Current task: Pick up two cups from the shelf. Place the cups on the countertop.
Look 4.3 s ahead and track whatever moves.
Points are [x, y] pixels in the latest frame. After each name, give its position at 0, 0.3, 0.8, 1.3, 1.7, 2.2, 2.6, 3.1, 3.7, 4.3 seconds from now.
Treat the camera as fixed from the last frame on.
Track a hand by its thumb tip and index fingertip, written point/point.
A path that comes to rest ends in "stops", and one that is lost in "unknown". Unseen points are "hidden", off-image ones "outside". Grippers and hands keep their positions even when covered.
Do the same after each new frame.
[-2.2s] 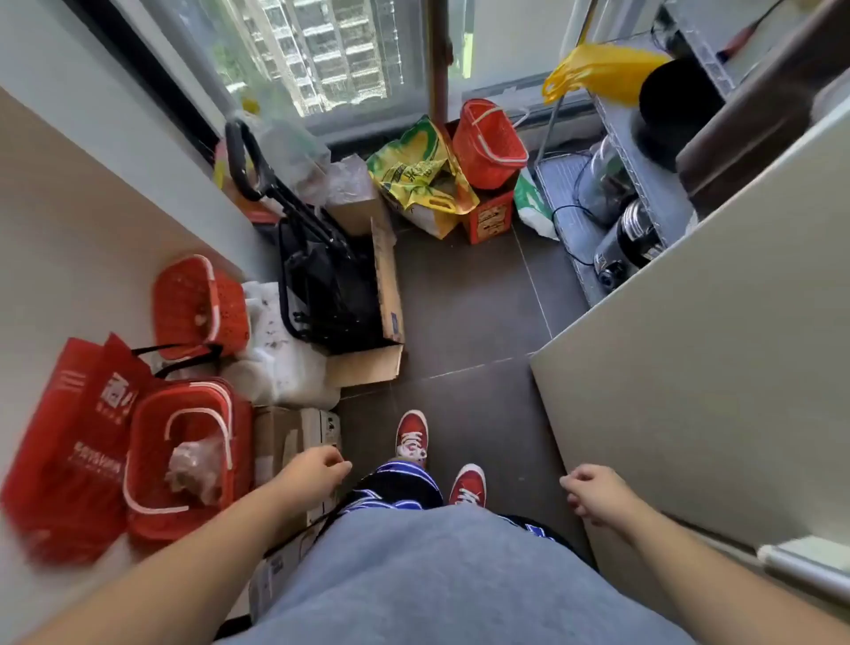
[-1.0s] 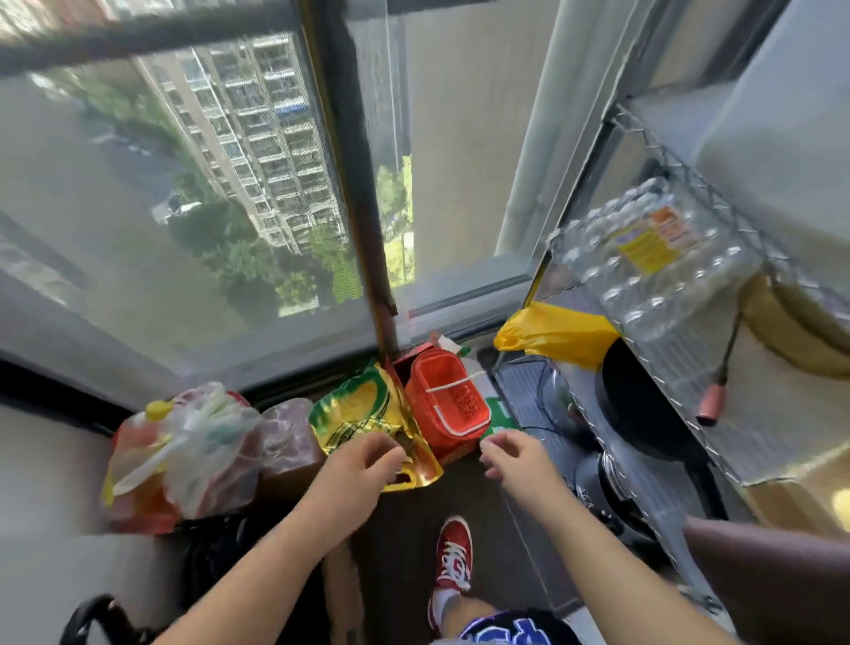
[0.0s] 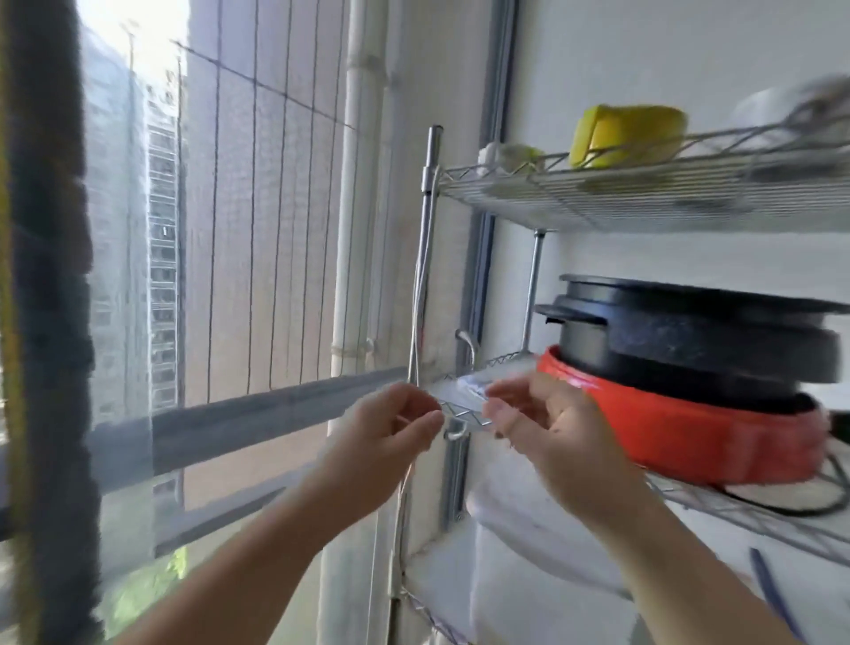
white patterned mug with handle: [509, 162] [509, 162] [509, 162] [514, 156] [519, 153] [521, 116] [473, 141] [518, 463] outside hidden
yellow cartoon cup with handle: [630, 137] [630, 137] [630, 137] [615, 137] [620, 129] [599, 65] [614, 82] [715, 525] outside hidden
left hand: [439, 418]/[440, 420] [472, 250]/[470, 256] [487, 146]/[468, 155] [491, 165]/[495, 173] [502, 152]/[510, 166] [483, 112]/[498, 120] [429, 147]/[432, 152] [467, 432]/[459, 458] outside unknown
right hand: [487, 406]/[482, 401] [548, 212]/[548, 220] [566, 134]/[602, 129] [624, 113]/[620, 108] [630, 116]/[629, 120] [639, 24]/[632, 65] [668, 55]/[656, 109] [810, 621]/outside unknown

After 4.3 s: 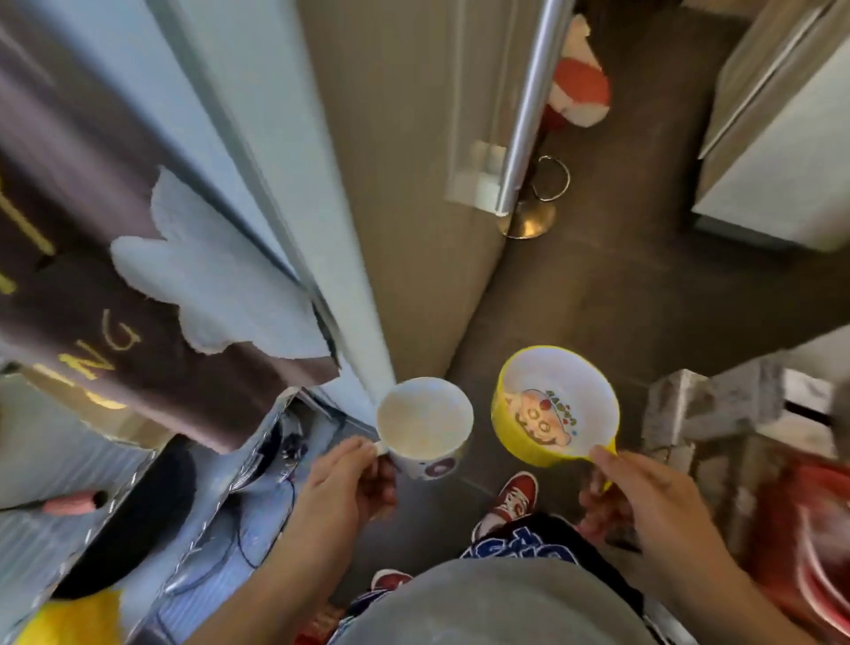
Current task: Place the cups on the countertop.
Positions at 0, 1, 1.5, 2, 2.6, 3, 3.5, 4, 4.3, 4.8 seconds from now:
white patterned mug with handle: [425, 427] [616, 216] [716, 123] [804, 85] [849, 47] outside outside outside outside outside
yellow cartoon cup with handle: [555, 407] [728, 251] [806, 233] outside outside outside outside outside outside outside
left hand: [374, 450]/[380, 476] [593, 211]/[603, 218] [693, 118]/[716, 110] [787, 67]/[812, 62] [833, 29]/outside outside outside outside outside outside
right hand: [590, 447]/[591, 494] [776, 238]/[753, 256] [848, 199]/[825, 211] outside outside outside outside outside outside outside

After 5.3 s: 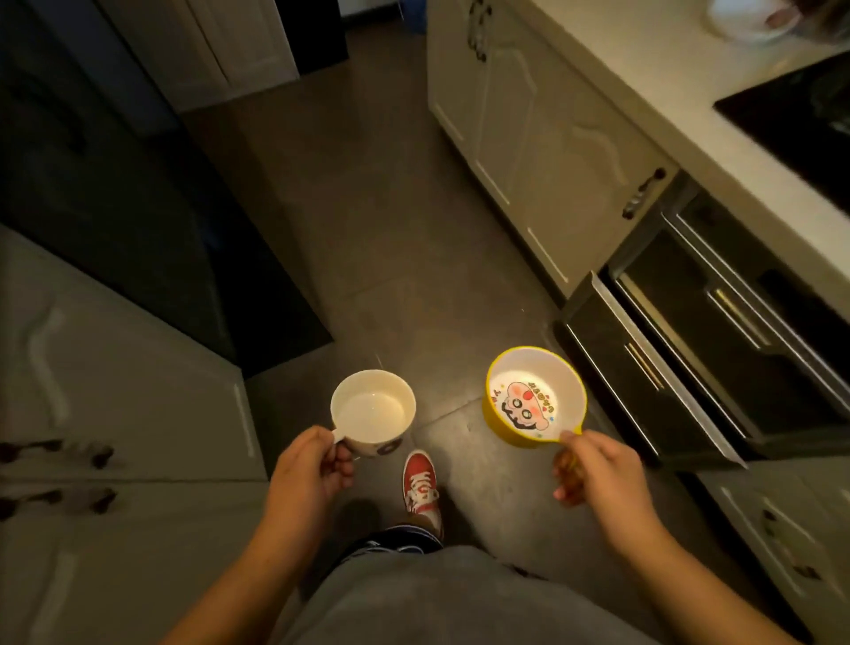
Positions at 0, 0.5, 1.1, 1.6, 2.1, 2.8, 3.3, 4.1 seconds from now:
white patterned mug with handle: [373, 412] [412, 224] [387, 106] [316, 38] outside outside outside outside
yellow cartoon cup with handle: [534, 396] [546, 273] [487, 98] [425, 30] [451, 1] outside outside outside
left hand: [330, 438]/[336, 462] [373, 236]/[388, 237] [359, 123]/[378, 113] [291, 48]/[300, 43] outside outside outside outside
right hand: [561, 434]/[557, 465] [568, 301]/[565, 326] [511, 114]/[512, 126] [442, 38]/[441, 51] [466, 13]/[464, 21] outside outside outside

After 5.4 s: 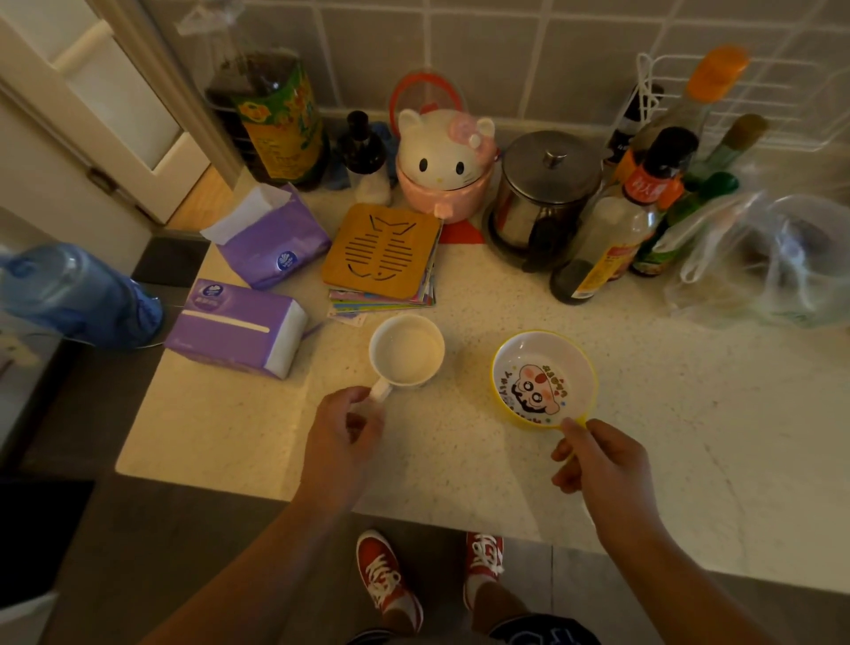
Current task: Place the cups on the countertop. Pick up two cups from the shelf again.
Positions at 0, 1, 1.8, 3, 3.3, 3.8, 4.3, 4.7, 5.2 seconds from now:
yellow cartoon cup with handle: [543, 380] [526, 363] [517, 366] [517, 366] [517, 366] hidden hidden hidden hidden
left hand: [382, 408]/[377, 392] [395, 450]/[346, 397] [365, 476]/[352, 447] outside outside outside outside outside outside
right hand: [567, 419]/[557, 450] [544, 404]/[531, 424] [553, 441]/[556, 439] outside outside outside outside outside outside

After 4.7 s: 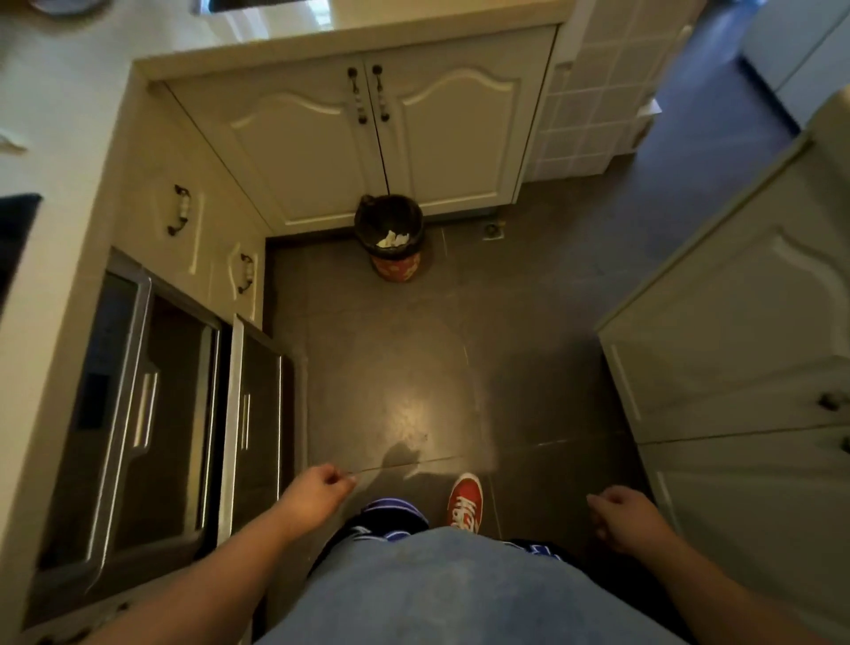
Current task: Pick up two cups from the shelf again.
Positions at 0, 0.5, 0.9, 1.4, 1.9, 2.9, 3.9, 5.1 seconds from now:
left hand: [352, 480]/[346, 493] [361, 349]/[356, 357] [456, 218]/[451, 229] [513, 144]/[509, 148] [541, 93]/[537, 92] [715, 25]/[708, 27] outside outside
right hand: [589, 501]/[594, 518] [576, 332]/[579, 342] [633, 325]/[633, 330] [648, 175]/[646, 183] [697, 124]/[696, 135] outside outside outside

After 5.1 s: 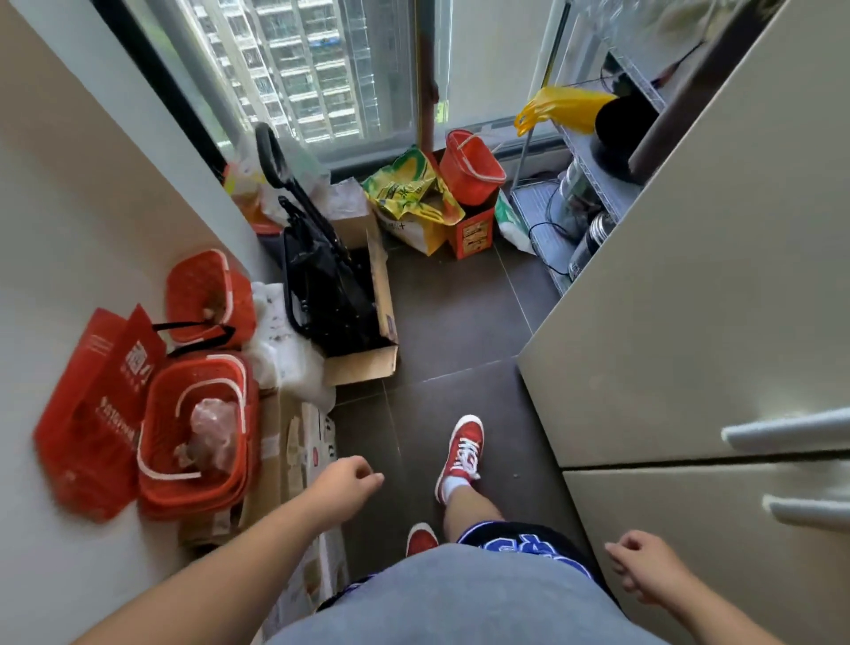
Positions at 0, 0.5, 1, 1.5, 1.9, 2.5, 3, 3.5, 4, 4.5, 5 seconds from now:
left hand: [385, 474]/[379, 480] [387, 318]/[381, 327] [485, 51]/[487, 58] outside outside unknown
right hand: [610, 554]/[623, 567] [533, 321]/[543, 327] [543, 67]/[541, 69] outside outside unknown

